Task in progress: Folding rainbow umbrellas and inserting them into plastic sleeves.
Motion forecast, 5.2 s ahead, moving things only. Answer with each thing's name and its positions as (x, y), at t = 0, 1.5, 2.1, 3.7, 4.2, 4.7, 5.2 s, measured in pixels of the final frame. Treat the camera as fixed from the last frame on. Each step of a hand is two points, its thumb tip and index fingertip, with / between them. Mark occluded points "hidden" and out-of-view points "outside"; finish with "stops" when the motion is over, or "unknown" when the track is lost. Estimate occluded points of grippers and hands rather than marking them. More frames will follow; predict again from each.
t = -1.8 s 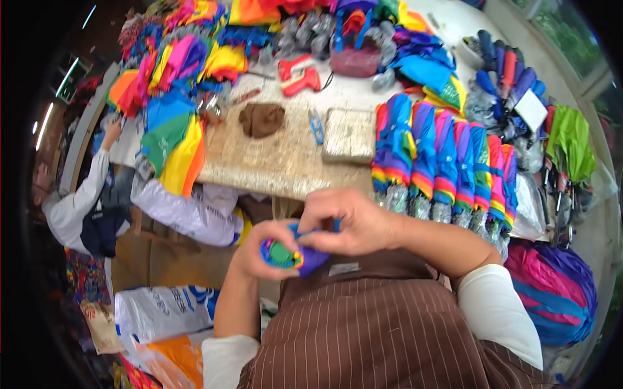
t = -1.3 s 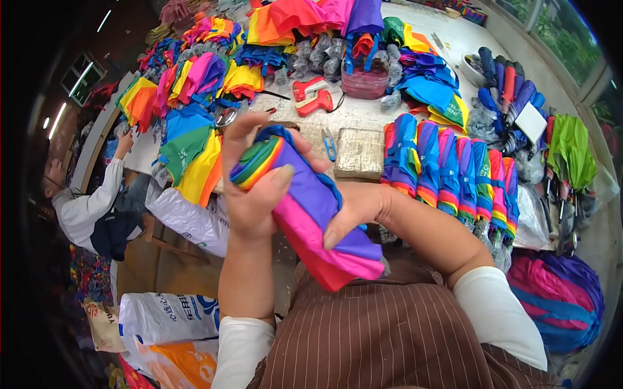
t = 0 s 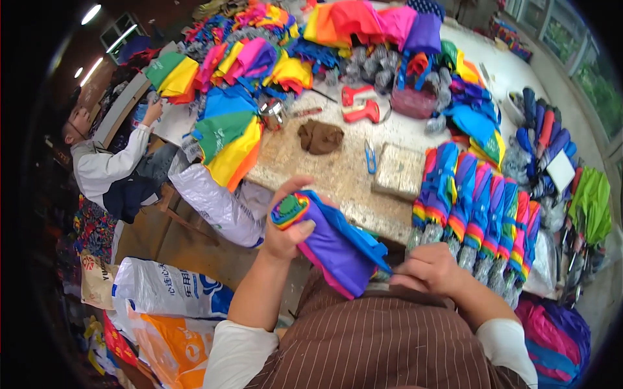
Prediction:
rainbow folding umbrella: (333, 243) (380, 232) (357, 190) (336, 185) (371, 214) (366, 216) (352, 226)
left hand: (310, 228)/(306, 177) (371, 184)/(348, 108) (348, 143)/(315, 106) (306, 155)/(292, 141) (301, 148)/(318, 152) (313, 157)/(323, 153) (309, 176)/(315, 174)
right hand: (397, 281)/(408, 273) (406, 281)/(356, 254) (361, 224)/(370, 186) (338, 237)/(341, 245) (373, 194)/(362, 182) (379, 175)/(370, 163) (371, 193)/(368, 191)

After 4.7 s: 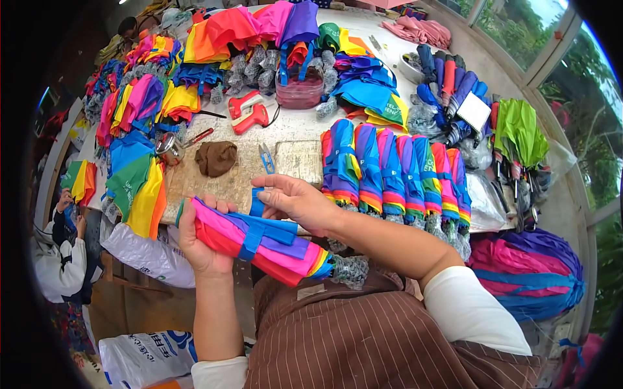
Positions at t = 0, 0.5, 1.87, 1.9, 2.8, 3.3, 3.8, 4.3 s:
rainbow folding umbrella: (265, 241) (256, 256) (440, 162) (447, 163) (449, 193) (456, 191) stops
rainbow folding umbrella: (134, 187) (134, 187) (134, 187) (134, 187) (136, 202) (140, 205) (135, 205) (255, 138)
left hand: (187, 204)/(196, 195) (192, 223)/(198, 218) (206, 168)/(234, 150) (210, 172)/(235, 158) (163, 236)/(136, 224) (113, 212)/(108, 205) unknown
right hand: (260, 197)/(253, 184) (259, 218)/(257, 216) (427, 145)/(431, 147) (441, 143)/(450, 146) (443, 169)/(457, 152) (431, 173)/(440, 148) (270, 208)/(267, 185) (260, 121)/(240, 122)

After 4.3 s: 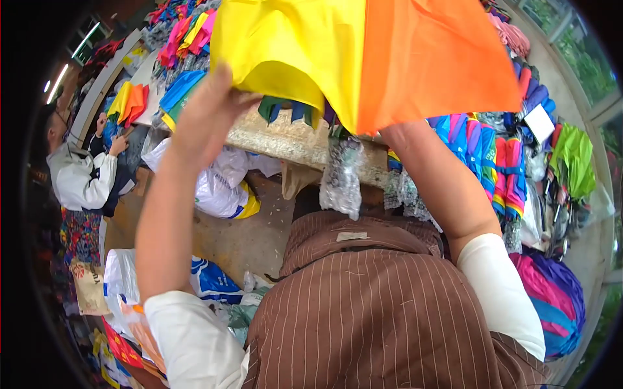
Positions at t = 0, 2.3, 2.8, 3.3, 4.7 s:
rainbow folding umbrella: (355, 63) outside (306, 26) (287, 120) (361, 150)
left hand: (224, 62)/(253, 54) (294, 128)/(288, 97) (198, 144)/(212, 129) (281, 145)/(277, 134) (225, 155)/(237, 152)
right hand: (371, 46)/(348, 44) (311, 72)/(304, 76) (348, 92)/(344, 110) (316, 167)/(303, 190) (402, 203)/(380, 206)

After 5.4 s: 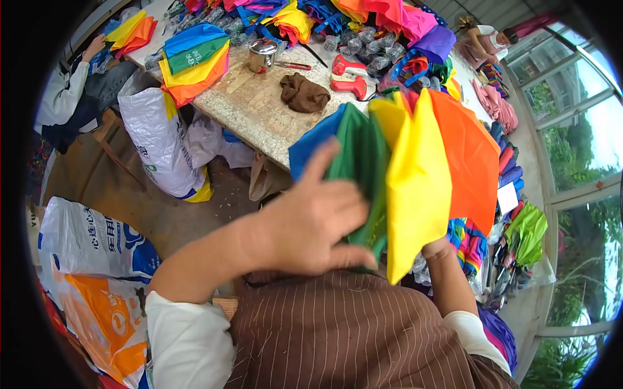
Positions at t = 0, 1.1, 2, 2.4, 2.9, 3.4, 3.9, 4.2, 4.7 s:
rainbow folding umbrella: (404, 175) (401, 174) (374, 201) (386, 196) (375, 205) (381, 154) (321, 121) (328, 156) (348, 199)
left hand: (365, 230)/(349, 193) (368, 213)/(366, 145) (373, 138)/(361, 149) (381, 191)/(394, 169) (339, 179)/(348, 155) (334, 162)/(369, 188) (245, 57)/(302, 36) (286, 110)/(293, 49) (347, 226)/(346, 169)
right hand: (405, 214)/(397, 200) (421, 193)/(429, 170) (417, 193)/(420, 181) (428, 187)/(431, 180) (428, 186)/(428, 173) (451, 160)/(451, 146) (364, 222)/(356, 211) (388, 242)/(365, 230) (427, 234)/(436, 219)

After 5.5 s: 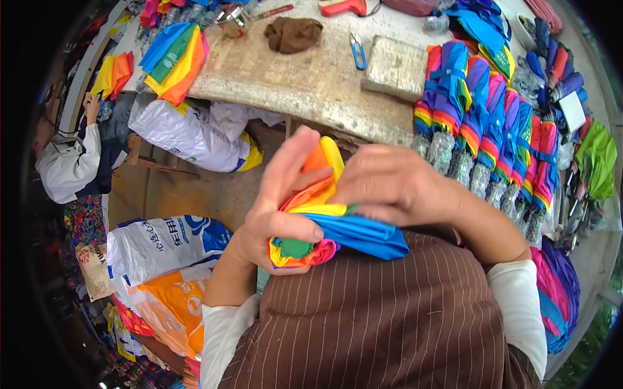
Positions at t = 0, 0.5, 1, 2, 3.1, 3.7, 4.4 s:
rainbow folding umbrella: (321, 219) (214, 139) (376, 207) (294, 125) (317, 174) (295, 282) (282, 111)
right hand: (353, 216)/(338, 200) (293, 224)/(240, 127) (427, 264)/(350, 218) (346, 186)/(344, 113) (350, 159)/(360, 136) (381, 319)/(305, 266) (319, 166)/(333, 105)

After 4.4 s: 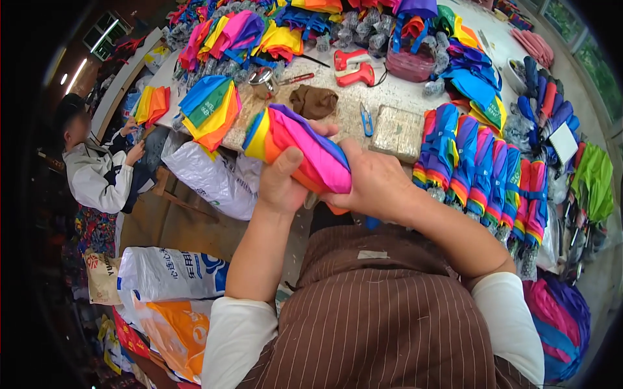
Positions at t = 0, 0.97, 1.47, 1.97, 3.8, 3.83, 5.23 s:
rainbow folding umbrella: (307, 156) (323, 153) (328, 187) (304, 174) (503, 135) (511, 143) (522, 210)
rainbow folding umbrella: (210, 112) (210, 112) (210, 112) (210, 112) (210, 112) (210, 112) (218, 155)
left hand: (296, 157)/(307, 116) (217, 124)/(259, 101) (246, 158)/(291, 138) (269, 147)/(281, 133) (343, 102)/(345, 96) (335, 113)/(339, 110) (170, 143)/(176, 133)
right hand: (331, 199)/(344, 153) (305, 214)/(304, 215) (356, 151)/(351, 123) (341, 237)/(331, 195) (486, 140)/(498, 115) (501, 146)/(511, 126) (383, 189)/(373, 161)

